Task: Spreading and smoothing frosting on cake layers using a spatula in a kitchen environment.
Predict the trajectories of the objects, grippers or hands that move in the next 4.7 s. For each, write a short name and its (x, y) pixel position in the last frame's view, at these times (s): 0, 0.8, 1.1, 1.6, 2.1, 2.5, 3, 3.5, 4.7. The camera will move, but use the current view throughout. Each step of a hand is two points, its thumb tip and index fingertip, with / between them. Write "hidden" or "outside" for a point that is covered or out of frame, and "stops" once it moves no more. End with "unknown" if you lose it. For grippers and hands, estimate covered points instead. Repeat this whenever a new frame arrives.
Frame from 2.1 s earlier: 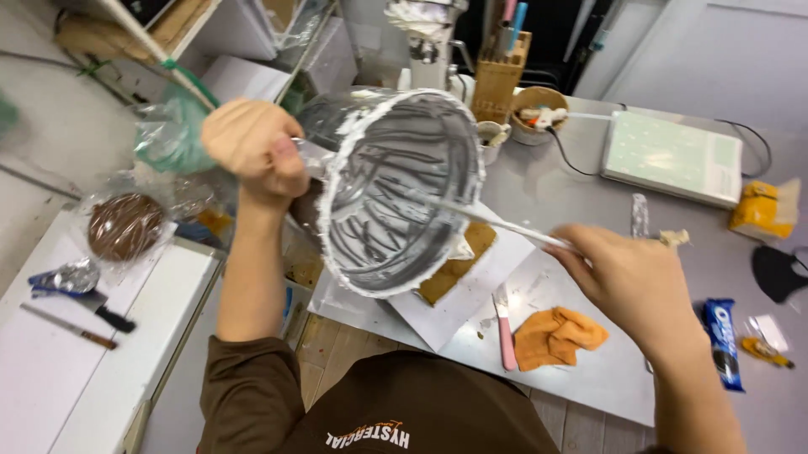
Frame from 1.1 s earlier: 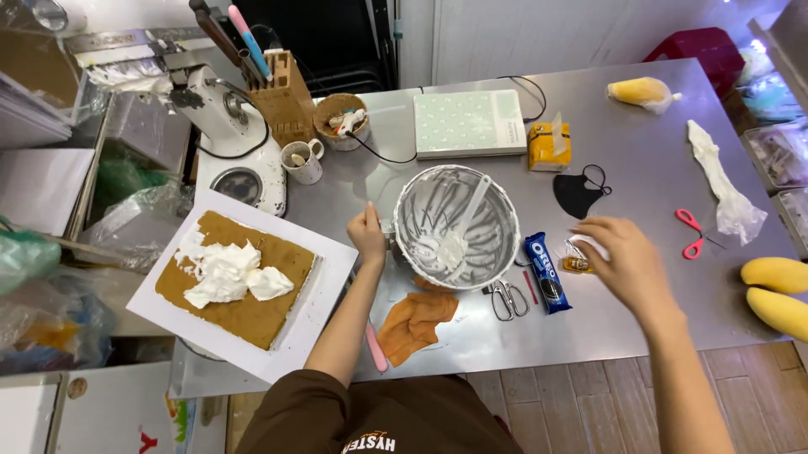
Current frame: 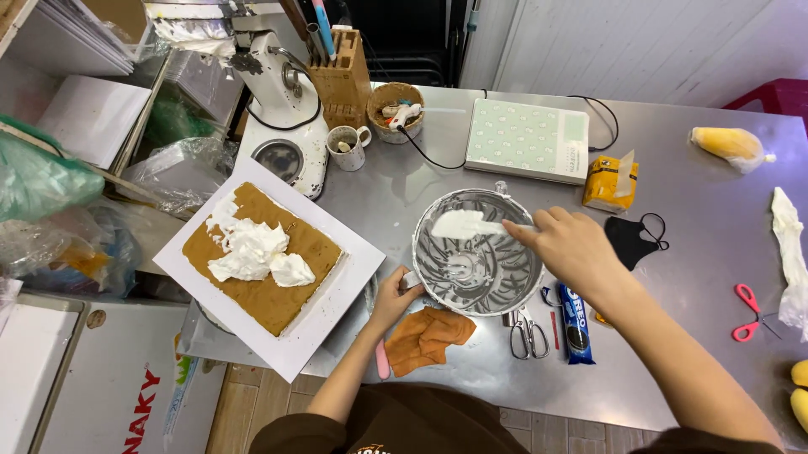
steel mixing bowl: (477, 252) (474, 246) (480, 229) (481, 199) stops
white plastic spatula: (482, 227) (498, 238) (493, 214) (350, 255) (487, 197) stops
orange cloth: (427, 338) (427, 338) (427, 338) (427, 338) (419, 340) (446, 326) (470, 302) (442, 296) (442, 296)
pink-handled palette knife: (380, 347) (380, 347) (380, 347) (380, 347) (380, 347) (380, 347) (380, 347) (375, 305) (237, 282)
rectangular cake on white board: (263, 259) (263, 259) (263, 259) (263, 259) (263, 259) (263, 259) (263, 259) (263, 259) (182, 263)
left hand: (424, 286)/(416, 283) (432, 291)/(423, 285) (440, 269)/(430, 263) (410, 316)/(395, 294) (390, 364)/(385, 348) (423, 334)/(429, 314) (417, 366)/(418, 347) (269, 358)/(278, 351) (201, 312)/(214, 296)
right hand: (543, 241)/(505, 221) (535, 227)/(533, 229) (535, 260)/(530, 238) (375, 285)/(377, 278) (502, 225)/(517, 188) (475, 335)/(477, 314) (465, 307)/(485, 284) (376, 333)/(387, 308) (280, 314)/(268, 295)

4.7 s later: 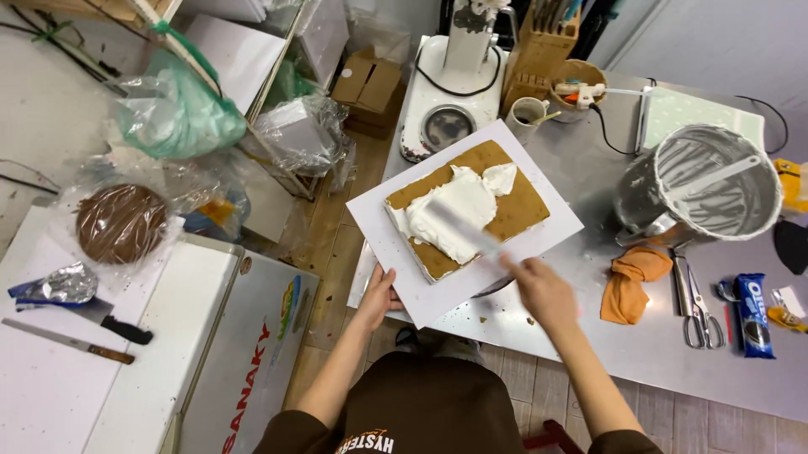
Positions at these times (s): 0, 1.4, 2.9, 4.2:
pink-handled palette knife: (477, 240) (467, 227) (458, 229) (464, 182)
left hand: (392, 269)/(391, 255) (389, 265)/(390, 252) (389, 265)/(389, 251) (375, 234)/(378, 227)
right hand: (519, 276)/(506, 256) (506, 262)/(492, 246) (496, 266)/(490, 253) (506, 201)/(494, 189)

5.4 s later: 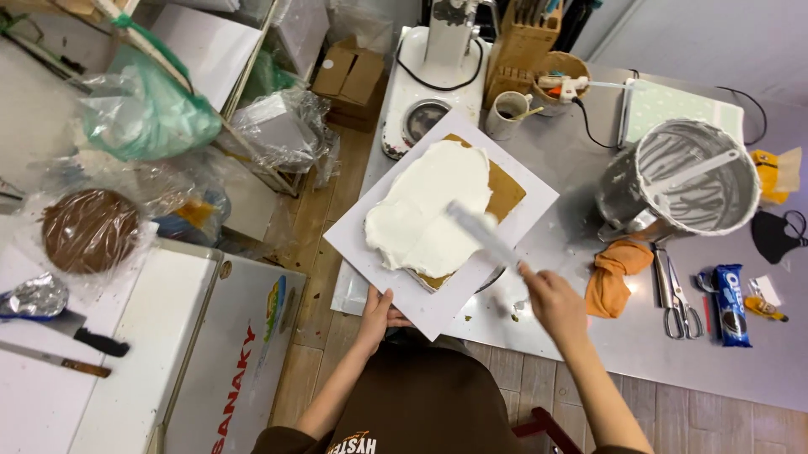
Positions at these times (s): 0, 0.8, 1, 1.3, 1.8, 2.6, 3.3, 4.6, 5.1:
pink-handled palette knife: (495, 243) (476, 258) (507, 234) (487, 279) (521, 270) (539, 266) (480, 250) (535, 279) (509, 255)
rectangular cake on white board: (443, 212) (446, 214) (443, 214) (439, 208) (430, 221) (446, 226) (450, 226) (450, 210) (459, 218)
left hand: (390, 289)/(387, 275) (382, 282)/(379, 268) (381, 284)/(377, 270) (393, 294)/(392, 284) (334, 265)/(378, 263) (337, 267)/(387, 266) (334, 272)/(392, 270) (357, 269)/(413, 276) (354, 269)/(407, 274)
right hand: (528, 282)/(521, 268) (505, 296)/(503, 285) (530, 282)/(527, 267) (519, 304)/(512, 291) (551, 319)/(551, 303) (555, 319)/(559, 303) (501, 305)/(499, 295) (553, 334)/(555, 315) (534, 308)/(533, 291)

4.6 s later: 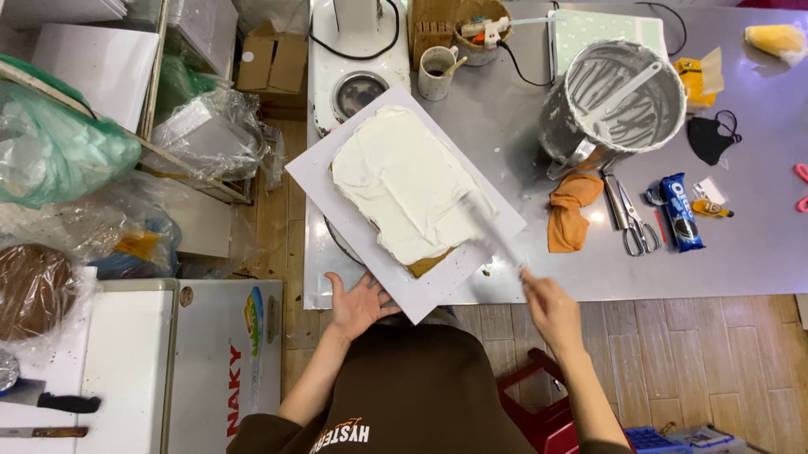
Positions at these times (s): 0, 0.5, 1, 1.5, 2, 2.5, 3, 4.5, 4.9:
pink-handled palette knife: (500, 240) (469, 222) (443, 271) (478, 252) (465, 217) (433, 216) (455, 237) (453, 214) (392, 253)
rectangular cake on white board: (404, 189) (415, 195) (412, 194) (411, 188) (400, 182) (396, 177) (390, 192) (406, 208) (408, 208)
left hand: (324, 271)/(384, 263) (320, 272)/(377, 263) (313, 276)/(371, 261) (333, 270)/(392, 266) (293, 271)/(352, 252) (285, 277)/(345, 252) (308, 277)/(360, 256) (294, 281)/(348, 258) (291, 282)/(348, 257)
right hand: (527, 289)/(525, 270) (504, 269)/(500, 253) (493, 301)/(486, 288) (515, 290)/(512, 277) (488, 268)/(483, 252) (468, 262)/(461, 250) (489, 283)/(485, 268) (488, 265)/(482, 248) (443, 278)/(433, 271)

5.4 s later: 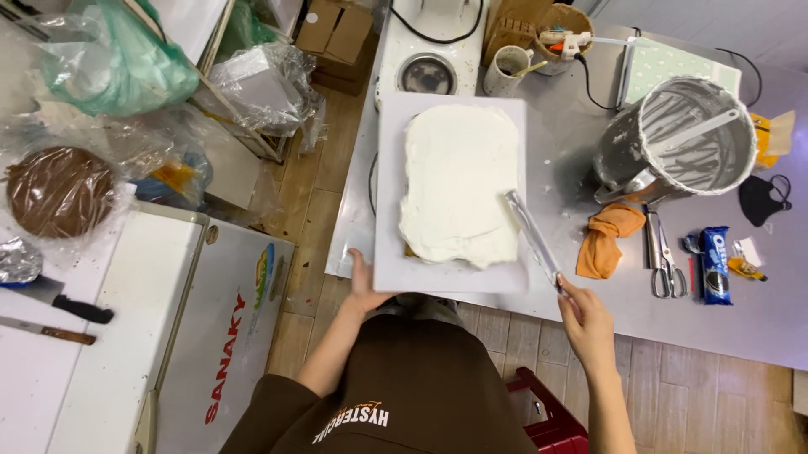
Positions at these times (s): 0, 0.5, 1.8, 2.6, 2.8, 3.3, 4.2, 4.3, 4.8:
pink-handled palette knife: (538, 246) (526, 233) (522, 196) (458, 239) (684, 153) (657, 261) (664, 108) (600, 121) (393, 163)
rectangular cake on white board: (460, 185) (455, 175) (439, 174) (435, 172) (435, 175) (431, 180) (435, 175) (438, 176) (448, 172)
left hand: (351, 245)/(403, 244) (340, 237)/(392, 241) (308, 240)/(367, 228) (310, 244)/(363, 229) (318, 242)/(369, 228) (330, 246)/(380, 242) (305, 248)/(347, 228) (303, 249)/(346, 227) (321, 254)/(374, 235)
right hand: (560, 297)/(561, 276) (546, 287)/(541, 269) (541, 248)/(540, 234) (503, 278)/(496, 265) (643, 199)/(653, 189) (630, 301)/(652, 286) (713, 149)/(697, 122) (648, 165)/(624, 134) (402, 162)/(399, 156)

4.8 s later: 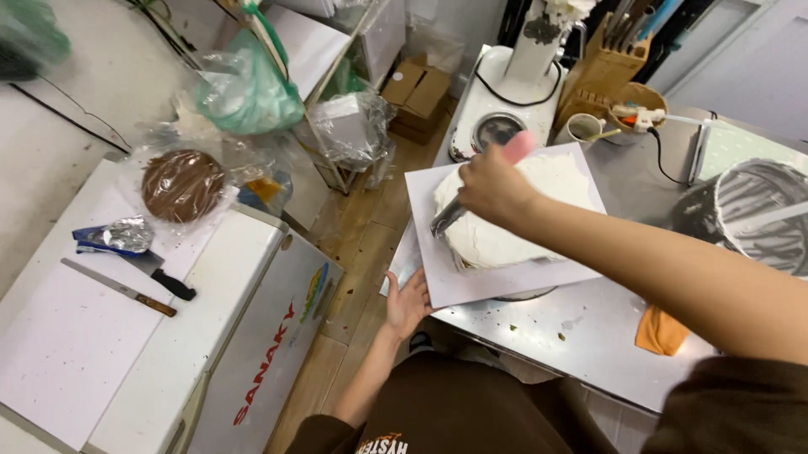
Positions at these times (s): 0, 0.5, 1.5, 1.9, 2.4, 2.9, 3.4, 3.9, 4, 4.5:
pink-handled palette knife: (470, 197) (450, 198) (437, 207) (434, 198) (440, 201) (452, 208) (470, 233) (447, 200) (448, 205) (456, 216)
rectangular cake on white board: (511, 217) (504, 210) (495, 213) (495, 214) (497, 212) (503, 211) stops
left hand: (383, 271)/(431, 264) (395, 279)/(436, 271) (406, 285)/(437, 273) (406, 288)/(441, 275) (392, 277)/(427, 263) (380, 268)/(419, 259) (380, 269)/(419, 257) (394, 277)/(429, 270) (393, 277)/(428, 270) (383, 273)/(420, 264)
right hand: (479, 196)/(476, 192) (462, 192)/(468, 190) (458, 197)/(464, 191) (454, 194)/(459, 187) (464, 191)/(468, 189) (478, 206)/(471, 204) (488, 221)/(488, 219) (470, 199)/(474, 196) (471, 203)/(476, 202) (475, 213)/(479, 212)

